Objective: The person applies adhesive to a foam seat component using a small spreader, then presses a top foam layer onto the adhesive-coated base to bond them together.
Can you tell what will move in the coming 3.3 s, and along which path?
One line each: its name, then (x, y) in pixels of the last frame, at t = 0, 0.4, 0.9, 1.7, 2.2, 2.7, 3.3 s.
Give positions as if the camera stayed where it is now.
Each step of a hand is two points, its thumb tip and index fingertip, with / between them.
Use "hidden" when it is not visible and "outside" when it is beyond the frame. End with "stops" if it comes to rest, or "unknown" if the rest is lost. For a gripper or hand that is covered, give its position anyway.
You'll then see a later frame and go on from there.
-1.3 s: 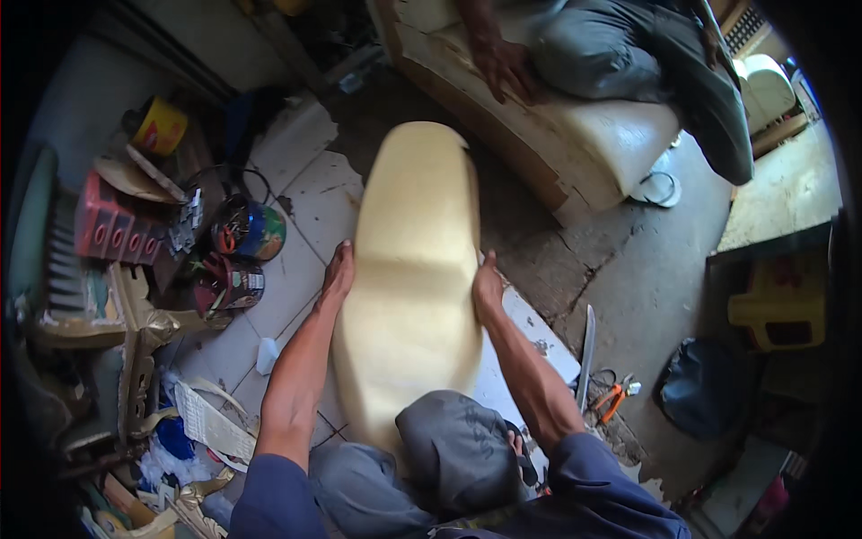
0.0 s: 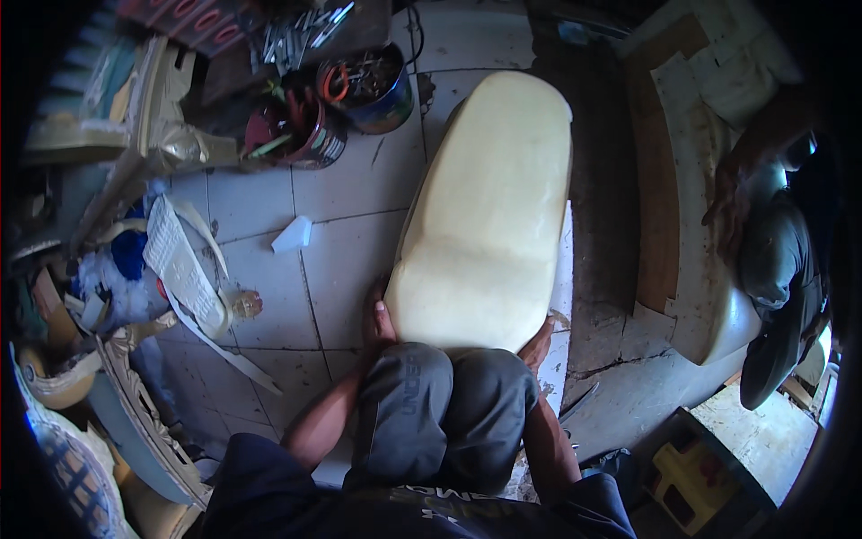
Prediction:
cream foam motorcycle seat: (478, 249) (483, 259) (503, 237) (490, 242) (487, 246) (505, 238) (507, 230)
left hand: (399, 298)/(389, 268) (380, 291)/(379, 266) (418, 326)/(404, 289) (415, 352)/(401, 314) (410, 340)/(402, 303) (435, 375)/(430, 339) (440, 364)/(432, 333)
right hand: (553, 321)/(530, 307) (566, 319)/(545, 301) (525, 339)/(555, 325) (494, 363)/(523, 343) (501, 353)/(524, 331) (449, 381)/(488, 366) (448, 367)/(490, 356)

